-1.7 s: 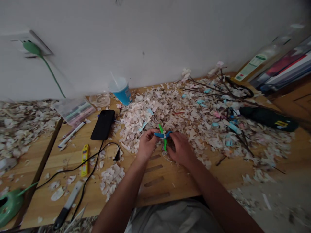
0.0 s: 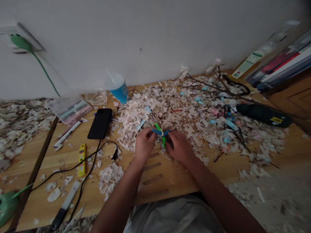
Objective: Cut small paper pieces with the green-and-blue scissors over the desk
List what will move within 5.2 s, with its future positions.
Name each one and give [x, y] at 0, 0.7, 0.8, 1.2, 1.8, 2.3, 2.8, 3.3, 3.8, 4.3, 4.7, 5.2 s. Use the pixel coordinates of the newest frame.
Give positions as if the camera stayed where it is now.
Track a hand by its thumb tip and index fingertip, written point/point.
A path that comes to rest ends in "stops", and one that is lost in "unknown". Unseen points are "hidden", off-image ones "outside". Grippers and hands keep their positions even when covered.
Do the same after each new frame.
green-and-blue scissors: [162, 133] [174, 130] [172, 129] [163, 133] stops
right hand: [166, 142]/[165, 136] [174, 136]/[173, 130] [172, 137]/[173, 130] [167, 142]/[166, 133] [168, 142]/[166, 134] [169, 141]/[167, 133] [167, 142]/[166, 134] stops

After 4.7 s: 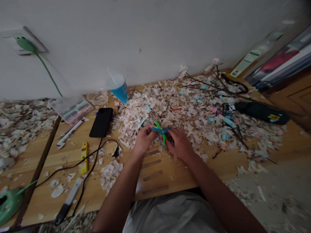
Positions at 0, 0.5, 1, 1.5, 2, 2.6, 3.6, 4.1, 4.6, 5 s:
green-and-blue scissors: [162, 131] [162, 131] [162, 131] [162, 132] [162, 132] [161, 131] [218, 144] [293, 161] [222, 148] [213, 142]
left hand: [159, 130]/[158, 130] [159, 131]/[158, 130] [158, 130]/[156, 128] [159, 130]/[156, 128] [159, 130]/[156, 128] [159, 130]/[155, 128] [157, 128]/[155, 127] [151, 133]/[152, 134] [129, 167]/[127, 158] [161, 154]/[161, 148]

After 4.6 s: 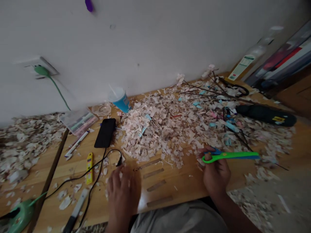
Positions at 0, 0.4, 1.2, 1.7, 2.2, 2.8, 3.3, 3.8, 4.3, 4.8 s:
green-and-blue scissors: [225, 155] [214, 149] [235, 156] [183, 140] [182, 143] [179, 143] [265, 154] [205, 136] [211, 133] [210, 132]
small pale paper scrap: hidden hidden [170, 162] [167, 145] [168, 148] hidden hidden hidden hidden hidden
left hand: [132, 177]/[130, 167] [163, 163]/[163, 156] [175, 162]/[172, 163] [164, 147]/[165, 145] [168, 148]/[168, 146] [134, 141]/[135, 138] [134, 138]/[130, 133] [137, 137]/[136, 135] [143, 141]/[131, 133] [162, 142]/[160, 132]
right hand: [206, 154]/[207, 149] [200, 153]/[201, 148] [213, 155]/[213, 152] [173, 151]/[175, 138] [172, 149]/[173, 139] [174, 148]/[173, 142] [215, 155]/[204, 149] [196, 148]/[191, 140] [203, 143]/[202, 143] [203, 141]/[200, 138]

